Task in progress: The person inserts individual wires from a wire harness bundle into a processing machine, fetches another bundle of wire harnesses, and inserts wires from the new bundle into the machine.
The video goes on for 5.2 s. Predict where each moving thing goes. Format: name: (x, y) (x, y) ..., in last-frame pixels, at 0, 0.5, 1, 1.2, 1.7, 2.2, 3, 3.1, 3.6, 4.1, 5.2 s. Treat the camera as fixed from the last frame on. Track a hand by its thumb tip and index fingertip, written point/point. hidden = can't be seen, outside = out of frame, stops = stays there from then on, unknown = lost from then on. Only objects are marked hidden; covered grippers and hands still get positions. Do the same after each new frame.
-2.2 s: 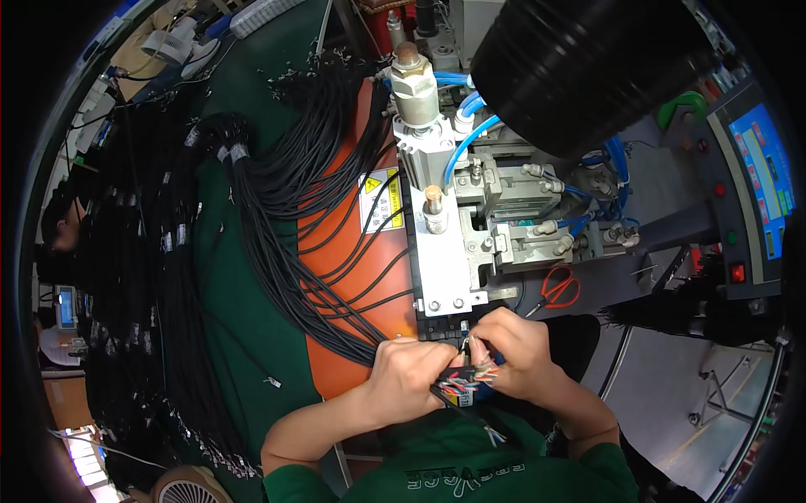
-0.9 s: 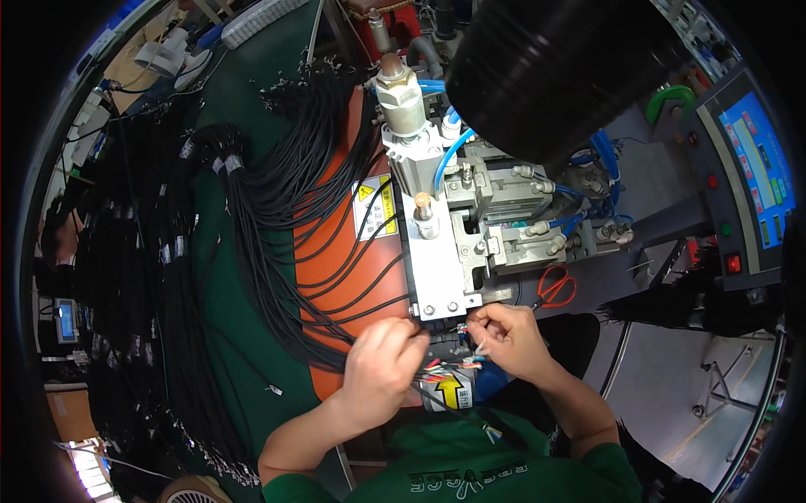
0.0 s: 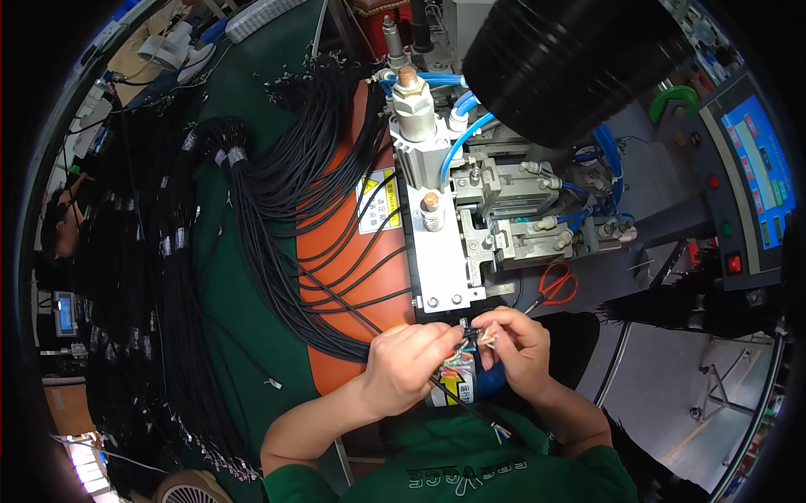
left hand: (449, 360)/(462, 332) (452, 360)/(453, 344) (447, 370)/(452, 351) (453, 368)/(452, 351) (449, 356)/(444, 345) (450, 362)/(448, 341) (444, 361)/(463, 331) (446, 359)/(462, 331) (443, 361)/(465, 330) (448, 359)/(458, 332) (438, 374)/(444, 350)
right hand: (486, 335)/(477, 323) (479, 344)/(468, 324) (483, 337)/(471, 329) (478, 338)/(469, 332) (469, 335)/(471, 327) (467, 339)/(472, 330) (474, 330)/(477, 321) (475, 328)/(478, 320) (476, 329)/(478, 320) (475, 323)/(477, 314) (481, 347)/(464, 330)

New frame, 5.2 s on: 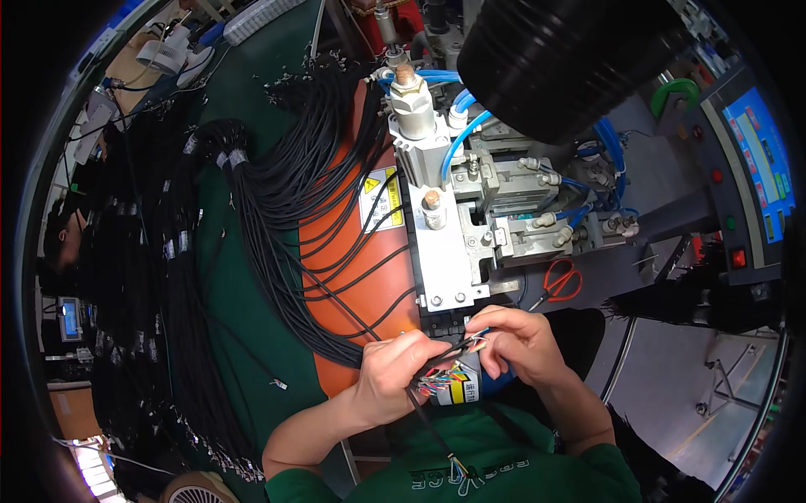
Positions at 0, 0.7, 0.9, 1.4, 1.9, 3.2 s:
left hand: (443, 373)/(448, 349) (458, 373)/(456, 349) (459, 374)/(455, 352) (462, 377)/(461, 356) (445, 364)/(468, 329) (450, 362)/(468, 327)
right hand: (485, 345)/(468, 328) (488, 338)/(470, 330) (485, 343)/(468, 331) (474, 336)/(477, 328) (478, 329)/(480, 322) (480, 329)/(480, 320)

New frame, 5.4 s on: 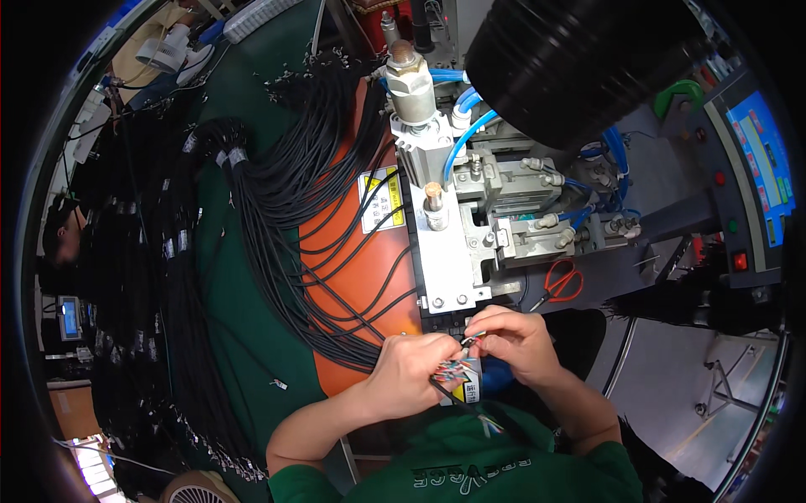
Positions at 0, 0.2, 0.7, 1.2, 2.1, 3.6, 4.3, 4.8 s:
left hand: (456, 363)/(451, 359) (454, 360)/(448, 363) (444, 367)/(470, 333) (452, 359)/(469, 325) (448, 358)/(451, 337) (446, 360)/(459, 326) (448, 363)/(469, 328) (449, 360)/(469, 325)
right hand: (477, 346)/(466, 331) (472, 344)/(464, 332) (482, 332)/(484, 327) (479, 332)/(480, 321) (472, 340)/(469, 323) (480, 332)/(485, 329) (482, 332)/(482, 326) (478, 326)/(482, 322)

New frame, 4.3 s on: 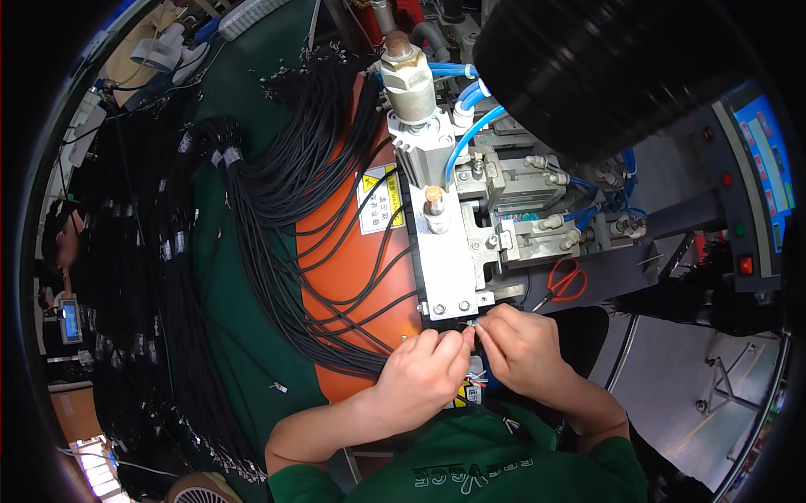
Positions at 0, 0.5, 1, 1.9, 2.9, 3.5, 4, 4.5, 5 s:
left hand: (449, 365)/(471, 329) (450, 361)/(471, 326) (417, 358)/(428, 333) (424, 368)/(462, 328) (438, 372)/(448, 345) (455, 371)/(447, 359) (455, 375)/(451, 364) (444, 367)/(465, 328) (449, 363)/(473, 326)
right hand: (483, 333)/(484, 327) (479, 327)/(484, 322) (482, 327)/(487, 323) (480, 324)/(483, 322) (474, 352)/(466, 333) (470, 357)/(469, 323) (480, 340)/(471, 331) (481, 330)/(484, 325) (483, 327)/(484, 318)

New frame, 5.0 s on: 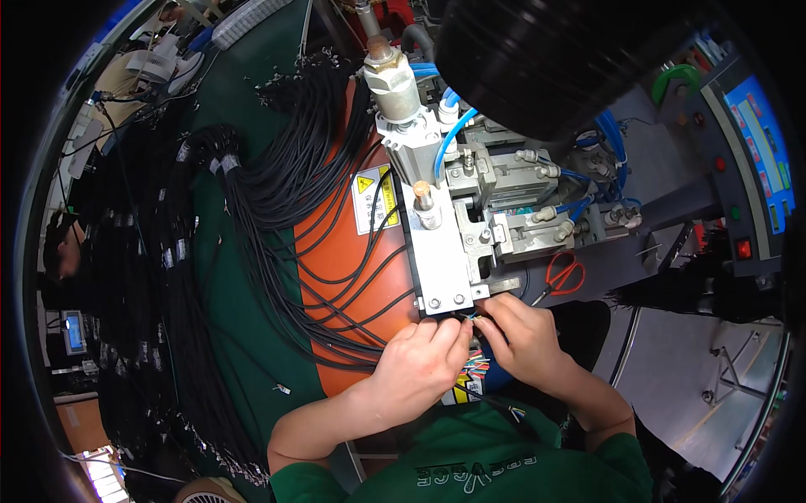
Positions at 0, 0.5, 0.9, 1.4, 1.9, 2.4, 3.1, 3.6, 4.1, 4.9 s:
left hand: (449, 359)/(472, 322) (448, 355)/(471, 318) (417, 355)/(429, 327) (429, 354)/(427, 336) (448, 353)/(455, 329) (445, 359)/(454, 331) (449, 359)/(449, 341) (463, 363)/(447, 347) (450, 361)/(453, 330) (451, 353)/(470, 325)
right hand: (482, 322)/(483, 313) (477, 319)/(482, 308) (485, 323)/(489, 316) (468, 339)/(460, 317) (482, 327)/(482, 301) (484, 337)/(471, 320) (473, 338)/(474, 330) (475, 344)/(472, 327) (478, 328)/(481, 321) (485, 323)/(485, 315)

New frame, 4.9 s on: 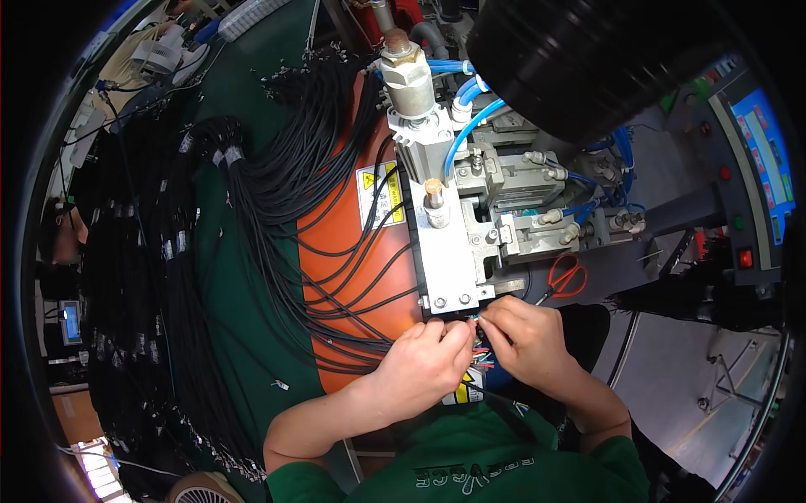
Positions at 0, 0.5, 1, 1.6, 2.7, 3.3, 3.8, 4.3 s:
left hand: (453, 354)/(473, 326) (416, 350)/(427, 325) (444, 359)/(447, 340) (444, 354)/(453, 338) (456, 360)/(452, 354) (449, 362)/(470, 330) (446, 365)/(476, 328) (454, 357)/(470, 325)
right hand: (487, 324)/(487, 316) (484, 324)/(487, 317) (478, 346)/(465, 330) (482, 343)/(464, 327) (482, 340)/(468, 325) (484, 330)/(489, 326) stops

